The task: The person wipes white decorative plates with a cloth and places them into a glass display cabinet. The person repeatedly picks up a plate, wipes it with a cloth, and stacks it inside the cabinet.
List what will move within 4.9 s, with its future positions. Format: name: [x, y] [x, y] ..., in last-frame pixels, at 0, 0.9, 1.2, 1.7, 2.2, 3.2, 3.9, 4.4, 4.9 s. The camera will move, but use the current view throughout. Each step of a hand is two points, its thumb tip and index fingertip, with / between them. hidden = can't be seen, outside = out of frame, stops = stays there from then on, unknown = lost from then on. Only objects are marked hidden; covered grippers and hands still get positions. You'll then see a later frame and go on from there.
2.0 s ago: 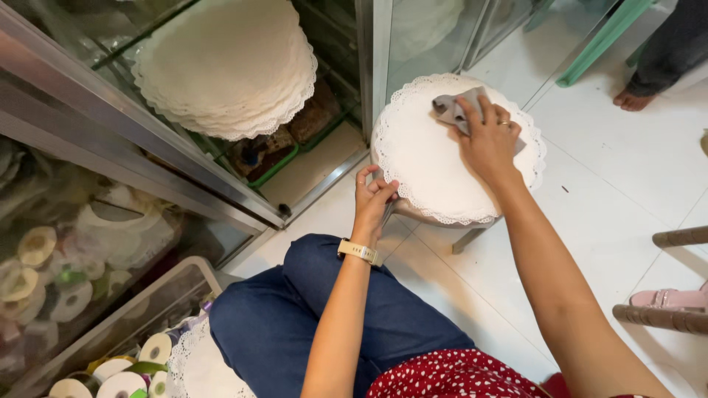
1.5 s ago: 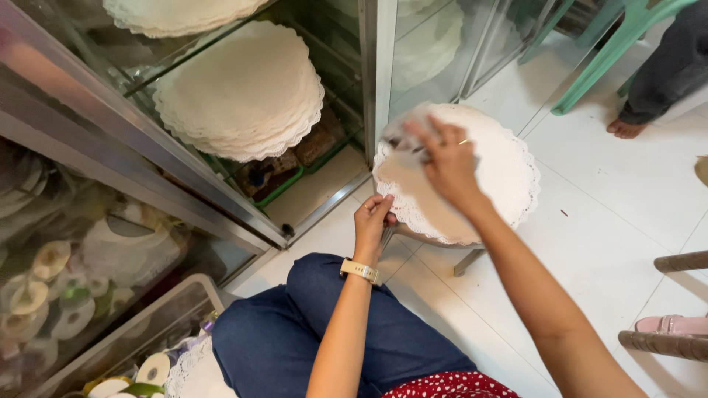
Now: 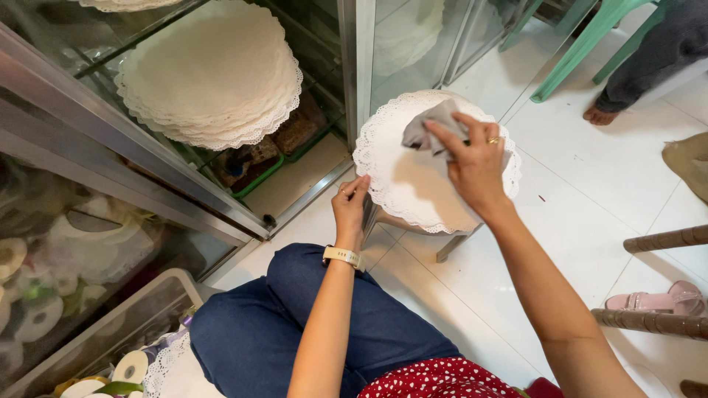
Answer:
gray cloth: [438, 128] [425, 151] [438, 136] [410, 181] [417, 191] [500, 119] [520, 104] [480, 119] [467, 124]
white lace-edged doily plate: [437, 161] [442, 155] [453, 130] [430, 159] [431, 162] [422, 156] [414, 103] [392, 122] [392, 168]
left hand: [368, 178]/[367, 174] [386, 153]/[396, 153] [434, 220]/[431, 191] [427, 238]/[411, 204] [394, 202]/[387, 202] [379, 173]/[377, 193] [382, 125]/[378, 121] [321, 155]/[314, 156] [329, 180]/[331, 176]
right hand: [458, 156]/[430, 126] [434, 174]/[428, 132] [452, 160]/[445, 117] [409, 209]/[406, 168] [413, 197]/[414, 170] [518, 85]/[521, 69] [545, 66]/[558, 48] [472, 110]/[470, 83] [495, 118]/[499, 102]

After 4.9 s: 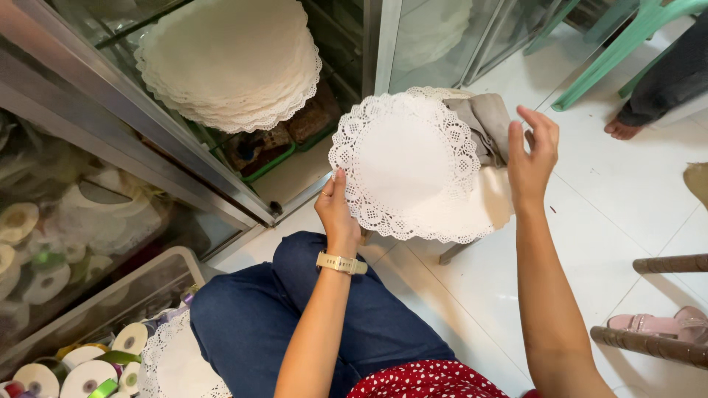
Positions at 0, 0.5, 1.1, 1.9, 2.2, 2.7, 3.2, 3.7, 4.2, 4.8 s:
white lace-edged doily plate: [405, 166] [420, 156] [413, 150] [411, 170] [411, 160] [420, 137] [393, 117] [381, 119] [391, 173] [413, 166]
left hand: [339, 173]/[342, 169] [347, 187]/[365, 169] [412, 200]/[376, 174] [377, 201]/[368, 192] [373, 200]/[359, 191] [360, 189]/[361, 184] [333, 180]/[340, 181] [333, 173]/[332, 153] [339, 194]/[340, 184] [364, 204]/[347, 191]
right hand: [516, 123]/[521, 107] [409, 210]/[405, 203] [427, 197]/[431, 179] [461, 178]/[480, 150] [466, 169]/[482, 143] [482, 166]/[492, 158] [460, 141]/[468, 131] [452, 167]/[447, 173] [400, 231]/[399, 203] [472, 141]/[481, 119]

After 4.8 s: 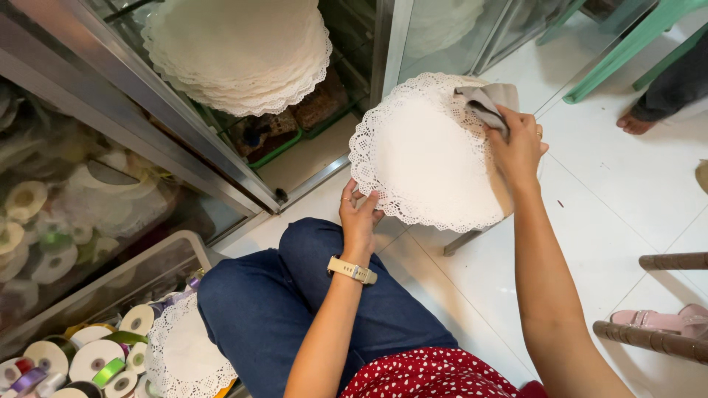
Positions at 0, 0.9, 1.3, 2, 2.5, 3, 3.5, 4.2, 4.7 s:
gray cloth: [494, 108] [407, 164] [455, 122] [541, 72] [481, 126] hidden hidden [485, 139] [485, 139]
white lace-edged doily plate: [425, 155] [452, 150] [447, 151] [432, 145] [415, 118] [458, 153] [447, 154] [380, 90] [282, 32]
left hand: [375, 192]/[356, 178] [402, 195]/[392, 190] [402, 196]/[396, 194] [380, 189]/[379, 178] [371, 175]/[379, 156] [423, 213]/[439, 210] [413, 214]/[424, 207] [341, 174]/[345, 163] [265, 124]/[265, 103]
right hand: [486, 130]/[497, 108] [426, 183]/[409, 171] [466, 156]/[460, 126] [546, 80]/[561, 58] [463, 156]/[483, 127] [593, 141]/[536, 133] [508, 145]/[523, 127] [454, 92]/[466, 80] [355, 41]/[371, 12]

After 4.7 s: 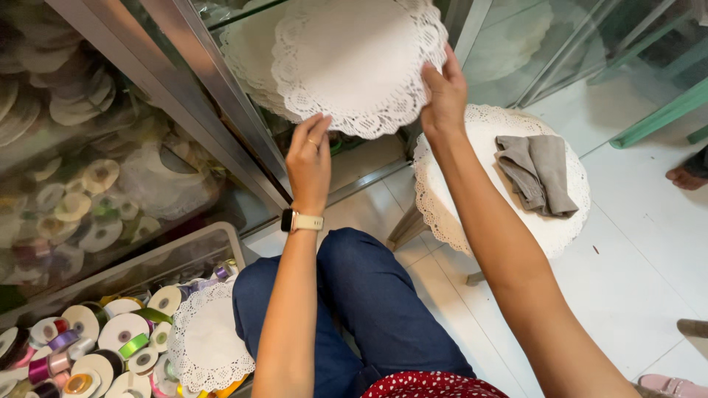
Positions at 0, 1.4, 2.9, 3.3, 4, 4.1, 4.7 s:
gray cloth: [537, 174] [537, 174] [537, 169] [537, 168] [640, 172] [639, 172] [681, 180]
white lace-edged doily plate: [358, 53] [312, 44] [312, 53] stops
white lace-edged doily plate: [500, 182] [500, 182] [500, 182] [505, 187] [514, 194] [513, 190] [475, 175]
left hand: [324, 135]/[329, 117] [315, 114]/[318, 85] [442, 203]/[433, 199] [442, 203]/[435, 200] [456, 209]/[455, 221] [448, 203]/[448, 215] [427, 160]/[435, 158]
right hand: [421, 67]/[439, 41] [352, 96]/[356, 67] [519, 185]/[525, 150] [523, 189]/[524, 152] [625, 168]/[659, 147] [625, 170]/[662, 150] [657, 171]/[707, 156]

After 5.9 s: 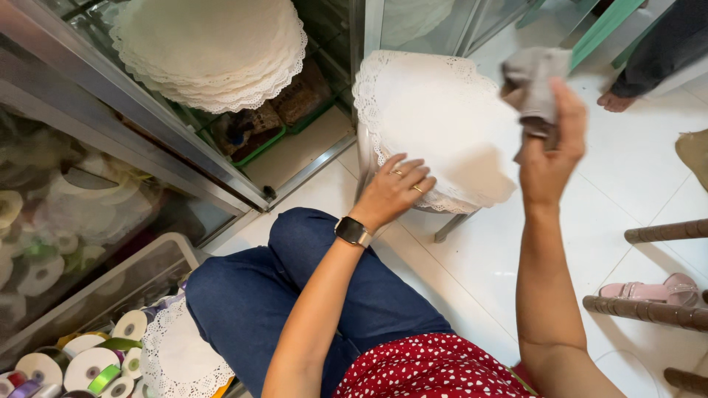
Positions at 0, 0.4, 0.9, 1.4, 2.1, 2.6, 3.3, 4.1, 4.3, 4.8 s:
gray cloth: [535, 93] [416, 149] [482, 106] [443, 115] [405, 124] [469, 96] [435, 131] [428, 159] [430, 159] [429, 148]
white lace-edged doily plate: [434, 124] [436, 123] [434, 127] [424, 128] [439, 132] [442, 136] [458, 155] [463, 165] [465, 167] [459, 147]
left hand: [419, 177]/[431, 180] [411, 195]/[421, 183] [409, 192]/[416, 187] [410, 193]/[416, 189] [416, 196]/[418, 194] [414, 198]/[417, 194] [378, 155]/[385, 125] [388, 163]/[388, 131] [394, 167]/[392, 141] [387, 164]/[393, 154]
right hand: [537, 119]/[553, 84] [429, 175]/[408, 146] [486, 133]/[480, 97] [454, 142]/[436, 110] [430, 146]/[398, 127] [482, 122]/[463, 92] [446, 154]/[433, 156] [408, 207]/[422, 188] [390, 228]/[418, 187] [427, 187]/[426, 171]

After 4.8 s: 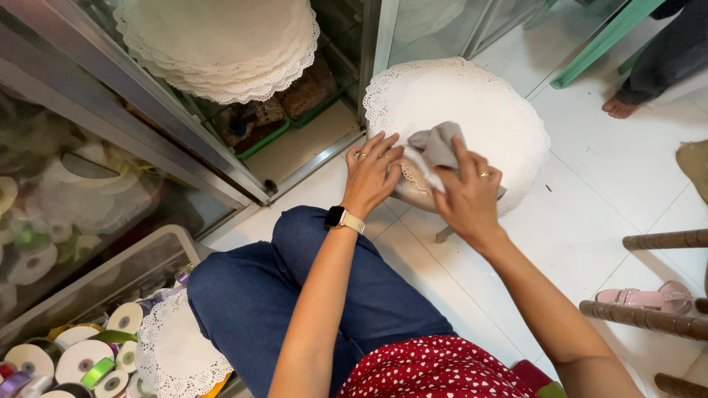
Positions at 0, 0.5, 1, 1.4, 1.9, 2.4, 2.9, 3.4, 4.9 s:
gray cloth: [442, 149] [499, 107] [539, 78] [601, 61] [432, 125] [534, 77] [503, 121] [505, 127] [505, 127]
white lace-edged doily plate: [470, 149] [489, 137] [531, 98] [577, 94] [446, 142] [448, 141] [422, 138] [389, 107] [238, 16]
white lace-edged doily plate: [431, 99] [431, 99] [437, 115] [449, 116] [536, 144] stops
left hand: [398, 164]/[404, 153] [406, 164]/[410, 155] [402, 155]/[406, 153] [417, 168]/[431, 167] [439, 193]/[429, 180] [386, 152]/[366, 135] [357, 156]/[328, 130] [322, 140]/[308, 130] [235, 90]/[209, 66]
right hand: [437, 189]/[438, 172] [493, 133]/[493, 131] [537, 106]/[535, 106] [590, 97]/[594, 100] [428, 147]/[426, 132] [527, 107]/[521, 88] [470, 138]/[474, 128] [468, 115]/[477, 104] [309, 40]/[311, 28]

